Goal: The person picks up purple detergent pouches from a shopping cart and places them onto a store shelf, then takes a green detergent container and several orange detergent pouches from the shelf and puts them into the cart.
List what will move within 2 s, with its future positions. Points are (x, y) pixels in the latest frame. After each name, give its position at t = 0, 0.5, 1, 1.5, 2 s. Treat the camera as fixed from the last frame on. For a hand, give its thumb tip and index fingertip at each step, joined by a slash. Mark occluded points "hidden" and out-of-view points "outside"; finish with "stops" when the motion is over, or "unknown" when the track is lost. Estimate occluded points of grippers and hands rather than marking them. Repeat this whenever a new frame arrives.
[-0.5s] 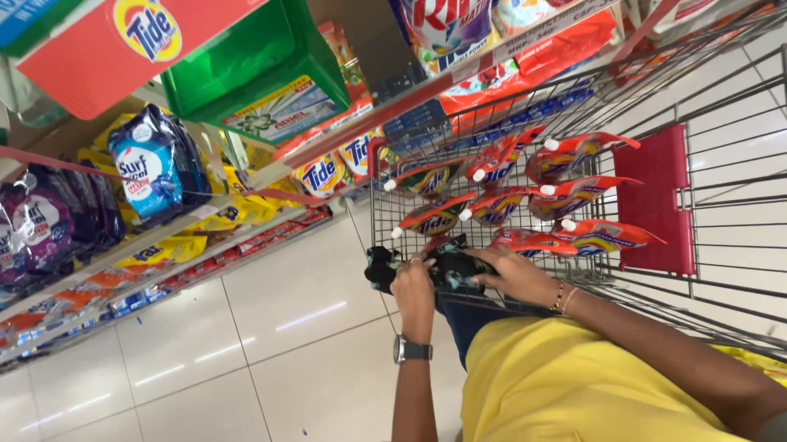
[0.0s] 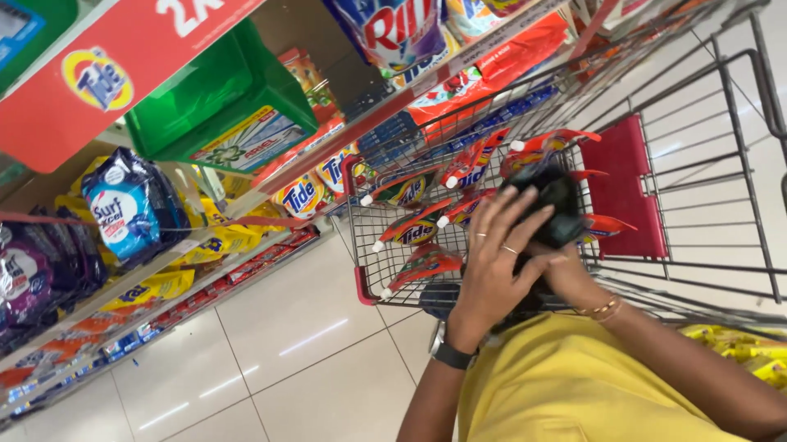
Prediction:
black patterned cloth: (545, 219) (557, 199) (569, 232) (512, 235) (501, 251)
left hand: (554, 250)/(544, 210) (525, 225)/(509, 207) (575, 235)/(562, 201) (523, 236)/(502, 212) (486, 247)/(482, 249)
right hand: (526, 242)/(522, 225) (619, 160)/(685, 116) (559, 237)/(591, 182) (531, 263)/(535, 196) (490, 261)/(514, 227)

